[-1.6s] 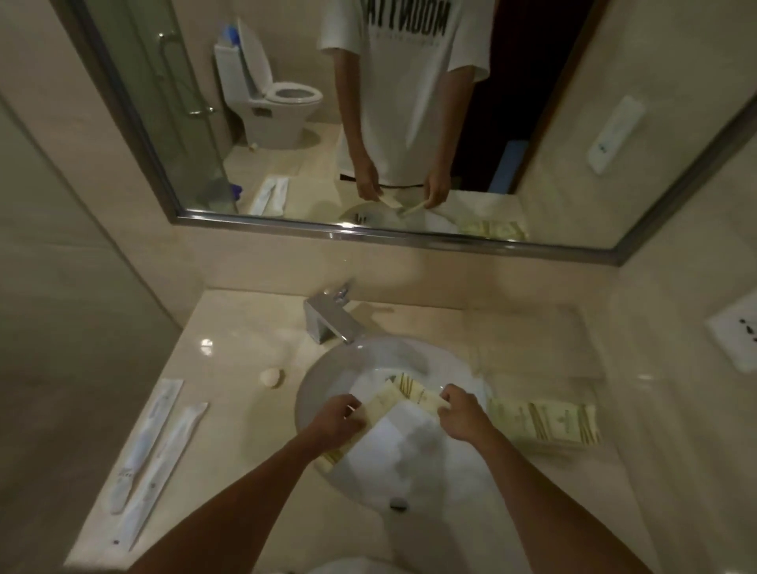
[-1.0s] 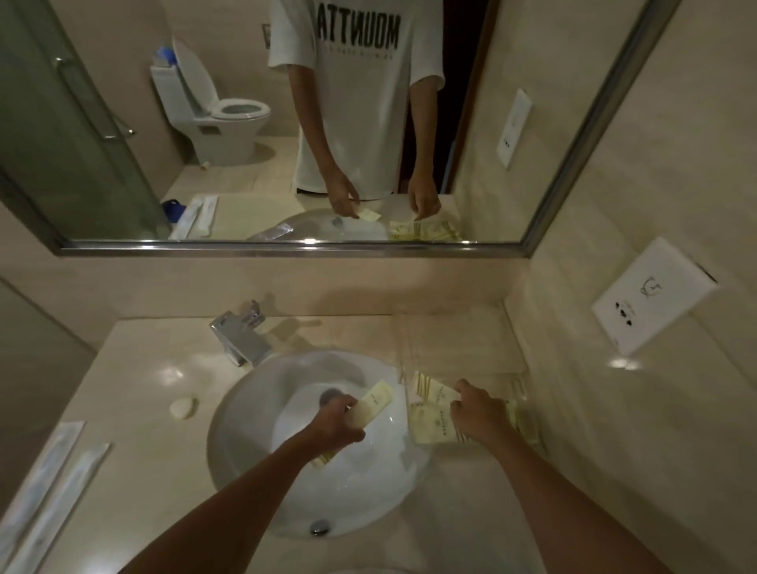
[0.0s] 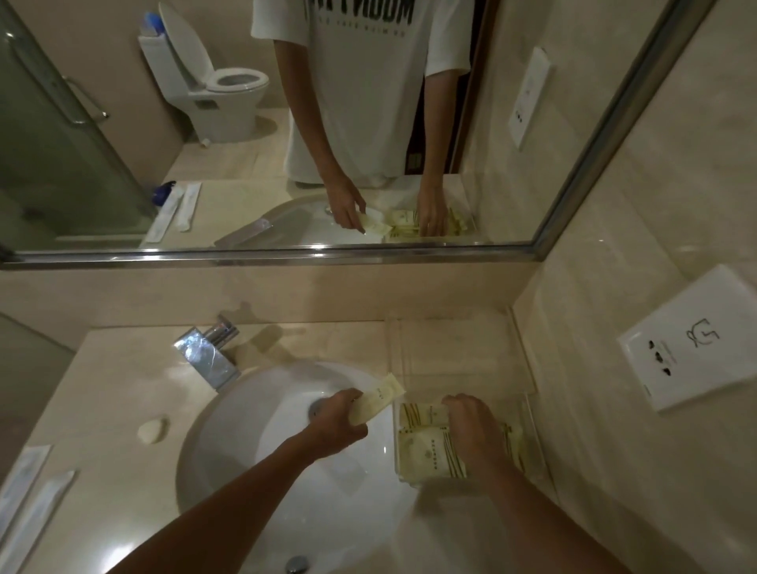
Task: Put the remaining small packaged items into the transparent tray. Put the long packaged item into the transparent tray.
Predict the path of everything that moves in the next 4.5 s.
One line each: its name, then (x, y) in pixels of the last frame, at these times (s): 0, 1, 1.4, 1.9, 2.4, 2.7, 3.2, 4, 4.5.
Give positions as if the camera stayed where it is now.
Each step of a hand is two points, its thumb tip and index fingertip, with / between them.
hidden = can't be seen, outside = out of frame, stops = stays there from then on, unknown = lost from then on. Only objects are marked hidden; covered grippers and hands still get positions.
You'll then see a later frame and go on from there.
long yellow striped packet: (358, 412) (453, 412) stops
left hand: (367, 428)/(361, 394) (441, 427)/(449, 411) (424, 426)/(439, 418) (431, 419)/(438, 412) (476, 436)/(467, 413) (476, 437)/(469, 419) (414, 401)/(413, 396) (149, 474)/(151, 471) (30, 545)/(18, 524)
right hand: (458, 417)/(446, 413) (516, 403)/(512, 412) (515, 412)/(513, 421) (478, 428)/(496, 418) (499, 448)/(501, 425) (500, 450)/(499, 425) (481, 398)/(475, 393) (225, 434)/(221, 438) (88, 495)/(92, 493)

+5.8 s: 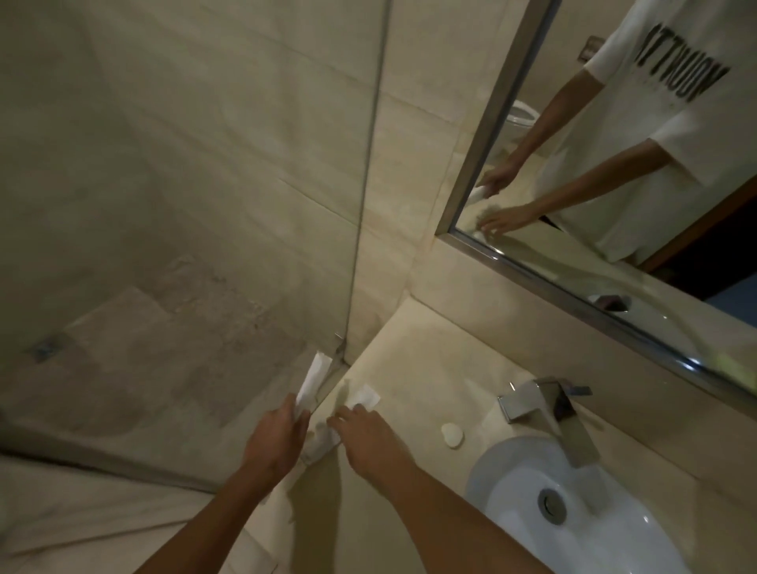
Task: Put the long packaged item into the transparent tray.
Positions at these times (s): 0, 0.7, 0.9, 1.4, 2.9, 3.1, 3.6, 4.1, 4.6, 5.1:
wide long white packet: (297, 408) (406, 424) (469, 467) (625, 567) (656, 551) (663, 557) outside outside outside outside
narrow long white packet: (338, 424) (470, 481) (543, 531) outside outside outside outside outside outside hidden
left hand: (308, 408)/(299, 406) (417, 439)/(405, 426) (491, 493)/(469, 453) outside/(642, 562) outside/(693, 547) outside/(702, 553) outside/(735, 568) outside outside outside
right hand: (358, 434)/(337, 416) (464, 477)/(486, 480) (543, 535)/(568, 536) outside outside outside outside outside outside outside

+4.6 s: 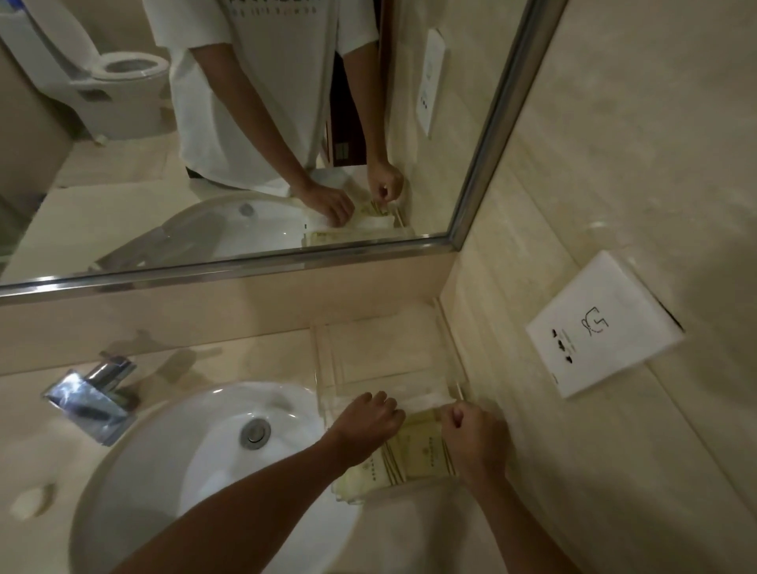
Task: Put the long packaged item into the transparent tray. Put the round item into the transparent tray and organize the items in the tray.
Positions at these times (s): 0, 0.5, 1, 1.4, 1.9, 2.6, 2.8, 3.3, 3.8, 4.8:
small round white soap: (30, 503) (30, 503) (30, 503) (30, 503) (30, 503) (30, 503) (30, 503) (18, 503) (95, 493) (447, 408)
left hand: (362, 435)/(380, 424) (377, 411)/(389, 406) (373, 415)/(382, 407) (354, 409)/(367, 390) (257, 418)/(269, 401) outside outside outside (1, 535)/(9, 519) (312, 450)/(322, 438)
right hand: (446, 414)/(458, 435) (443, 406)/(451, 427) (441, 407)/(447, 426) (435, 403)/(446, 423) (356, 408)/(362, 423) (70, 503)/(80, 513) (10, 524)/(29, 500) (24, 516)/(4, 504) (83, 506)/(89, 471) (433, 416)/(445, 400)

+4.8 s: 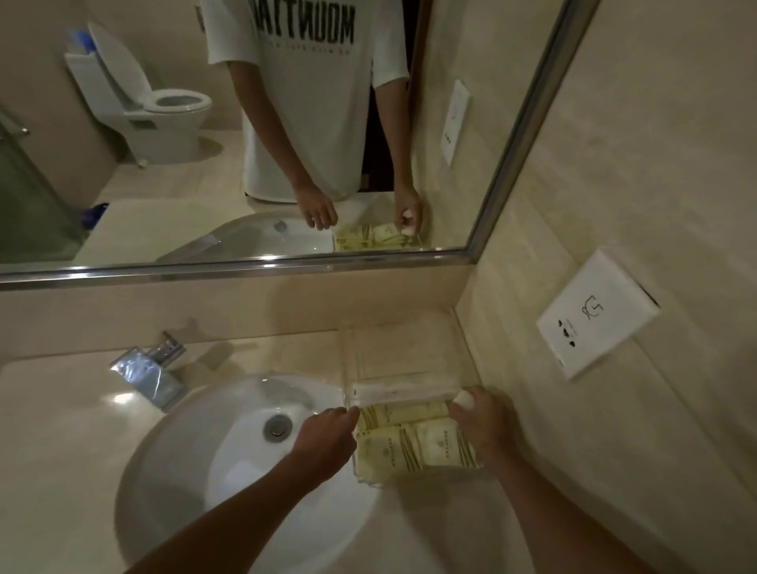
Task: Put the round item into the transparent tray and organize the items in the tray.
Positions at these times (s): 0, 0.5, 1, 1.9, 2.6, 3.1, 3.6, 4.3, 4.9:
left hand: (343, 428)/(351, 420) (365, 427)/(369, 419) (367, 424)/(368, 418) (396, 455)/(393, 419) (383, 447)/(392, 417) (379, 447)/(389, 418) (379, 448)/(387, 419) (374, 448)/(387, 420) (389, 454)/(385, 422)
right hand: (451, 408)/(462, 396) (450, 409)/(460, 398) (449, 404)/(462, 398) (437, 452)/(436, 415) (462, 453)/(444, 413) (461, 445)/(442, 418) (457, 452)/(444, 420) (446, 455)/(434, 420) (436, 451)/(432, 420)

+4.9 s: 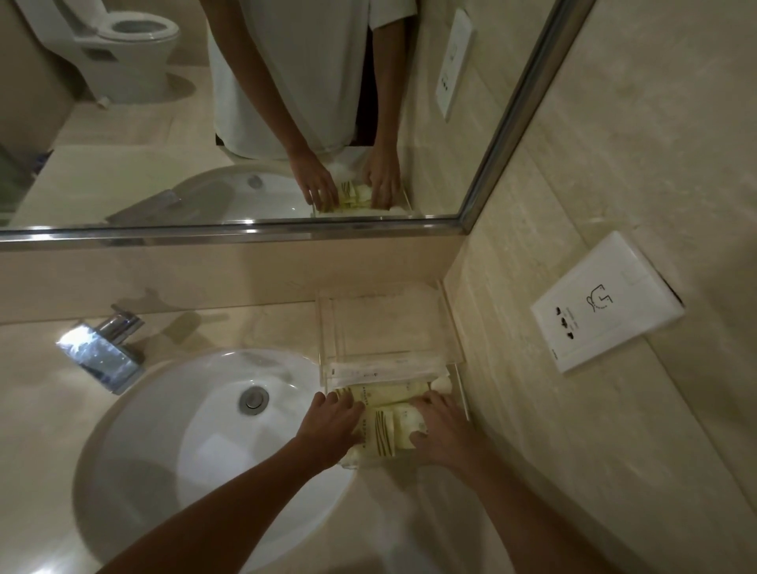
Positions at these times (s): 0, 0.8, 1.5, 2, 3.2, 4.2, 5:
long yellow striped packet: (386, 392) (386, 392) (386, 392) (386, 392) (386, 392) (386, 392) (383, 348)
wide long white packet: (387, 370) (387, 370) (387, 370) (387, 370) (387, 370) (387, 370) (383, 331)
small round white soap: (441, 385) (441, 385) (441, 385) (441, 385) (441, 385) (441, 385) (434, 339)
transparent sliding tray: (396, 411) (396, 411) (396, 411) (396, 411) (396, 411) (397, 408) (395, 365)
square yellow striped sachet: (367, 433) (369, 433) (375, 432) (375, 431) (374, 426) (371, 425) (370, 380)
square yellow striped sachet: (414, 424) (415, 425) (412, 423) (413, 424) (413, 423) (417, 419) (415, 373)
left hand: (363, 434)/(361, 401) (374, 449)/(373, 406) (374, 443)/(378, 407) (388, 457)/(392, 423) (380, 444)/(380, 402) (368, 470)/(381, 418) (371, 418)/(382, 373)
right hand: (413, 431)/(410, 399) (422, 418)/(424, 389) (400, 430)/(398, 396) (407, 429)/(405, 398) (412, 429)/(417, 394) (419, 454)/(414, 415) (425, 408)/(416, 376)

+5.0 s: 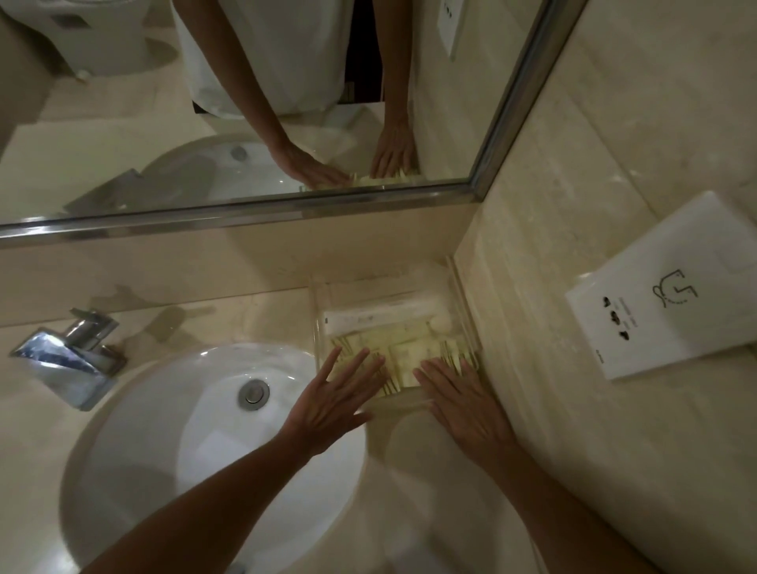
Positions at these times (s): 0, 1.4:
long yellow striped packet: (383, 337) (375, 307)
wide long white packet: (383, 316) (380, 288)
small round white soap: (441, 324) (432, 299)
transparent sliding tray: (397, 354) (387, 322)
square yellow striped sachet: (370, 373) (355, 336)
square yellow striped sachet: (421, 361) (410, 330)
left hand: (373, 414)/(383, 365) (347, 376)/(362, 345)
right hand: (433, 400)/(422, 366) (423, 364)/(424, 340)

